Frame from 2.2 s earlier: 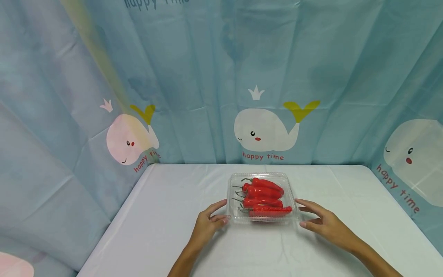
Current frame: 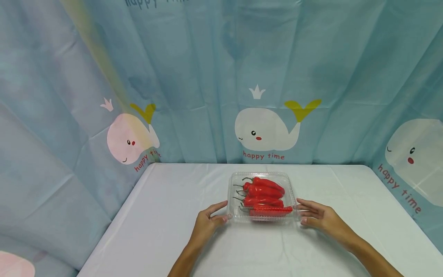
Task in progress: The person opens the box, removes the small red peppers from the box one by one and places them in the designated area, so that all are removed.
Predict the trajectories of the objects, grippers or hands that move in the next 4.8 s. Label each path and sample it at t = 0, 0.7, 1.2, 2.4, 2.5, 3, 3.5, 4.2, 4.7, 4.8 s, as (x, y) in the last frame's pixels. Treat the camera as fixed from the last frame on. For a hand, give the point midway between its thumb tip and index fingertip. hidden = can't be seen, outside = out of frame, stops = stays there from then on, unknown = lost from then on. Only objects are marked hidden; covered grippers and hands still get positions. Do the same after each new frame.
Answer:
clear plastic box lid: (263, 195) (263, 195) (262, 195) (262, 194) (262, 193) (262, 180) (258, 152) stops
left hand: (223, 211) (223, 211) (223, 212) (222, 209) (222, 209) (222, 208) (222, 206) (225, 196) stops

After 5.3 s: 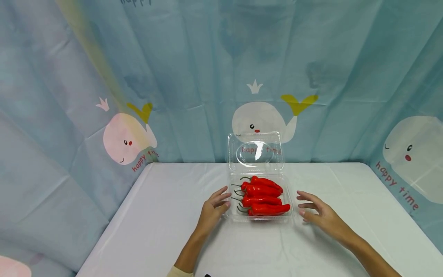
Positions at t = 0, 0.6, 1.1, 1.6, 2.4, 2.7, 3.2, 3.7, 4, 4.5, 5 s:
right hand: (296, 202) (295, 193) (289, 191) (278, 195) (265, 200) (264, 202) (261, 203) (259, 207) (259, 209) stops

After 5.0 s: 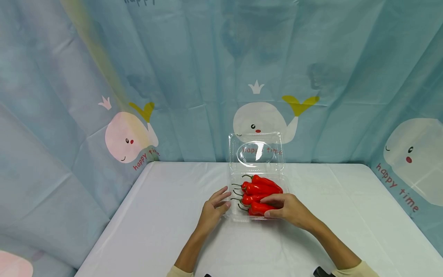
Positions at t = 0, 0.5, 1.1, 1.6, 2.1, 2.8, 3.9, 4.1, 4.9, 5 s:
red chili pepper: (266, 208) (266, 205) (268, 199) (276, 196) (286, 194) (301, 193) (316, 194) stops
right hand: (259, 210) (260, 206) (264, 198) (269, 192) (280, 185) (296, 182) (315, 183) stops

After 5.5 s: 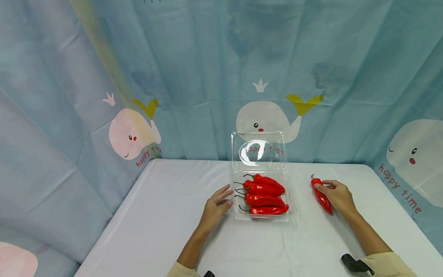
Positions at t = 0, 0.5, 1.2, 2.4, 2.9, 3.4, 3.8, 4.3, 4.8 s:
right hand: (320, 185) (323, 185) (317, 178) (285, 185) (275, 194) (268, 198) (266, 197) (261, 199) (259, 200)

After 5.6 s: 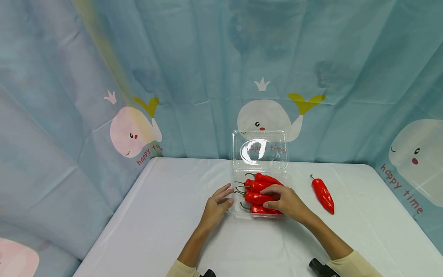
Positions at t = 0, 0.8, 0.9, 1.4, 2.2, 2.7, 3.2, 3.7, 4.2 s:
red chili pepper: (264, 199) (264, 199) (264, 199) (264, 199) (266, 195) (273, 191) (282, 188) (297, 186) (312, 186)
right hand: (259, 201) (259, 202) (259, 202) (260, 201) (261, 196) (269, 191) (280, 187) (295, 184) (312, 183)

